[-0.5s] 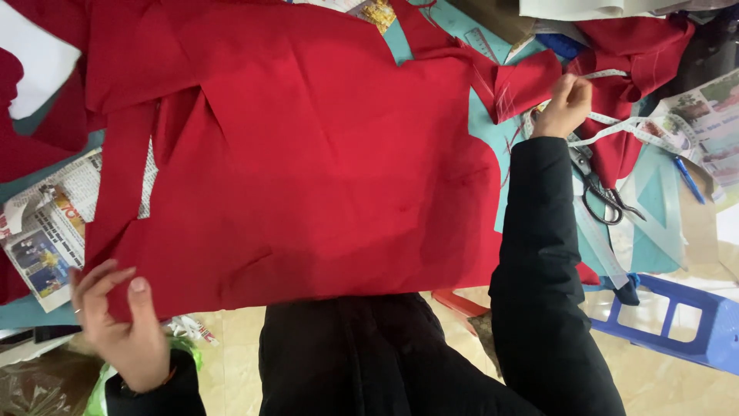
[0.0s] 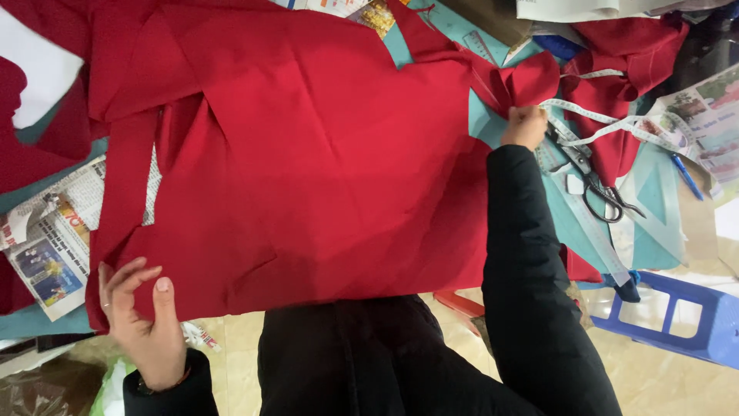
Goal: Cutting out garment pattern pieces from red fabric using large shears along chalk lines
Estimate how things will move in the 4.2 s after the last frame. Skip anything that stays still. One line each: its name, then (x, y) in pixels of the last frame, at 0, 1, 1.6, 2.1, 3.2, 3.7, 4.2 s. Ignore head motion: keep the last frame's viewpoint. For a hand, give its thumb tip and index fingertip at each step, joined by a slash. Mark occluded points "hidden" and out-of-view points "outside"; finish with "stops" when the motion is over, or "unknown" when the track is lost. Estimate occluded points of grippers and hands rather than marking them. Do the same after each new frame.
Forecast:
small red fabric piece with chalk lines: (531, 83) (307, 205) (319, 246) (325, 167) (330, 187) (434, 200) (425, 208)
left hand: (163, 278)/(158, 273) (319, 235)/(323, 222) (277, 243)/(283, 236) (259, 221)/(237, 196) (245, 265)/(220, 238) (413, 282)/(422, 272) (416, 300)/(422, 285)
right hand: (514, 108)/(519, 113) (359, 200)/(350, 199) (373, 218)/(367, 226) (402, 140)/(408, 122) (431, 165)/(438, 145) (544, 125)/(556, 138) (594, 228)/(605, 222)

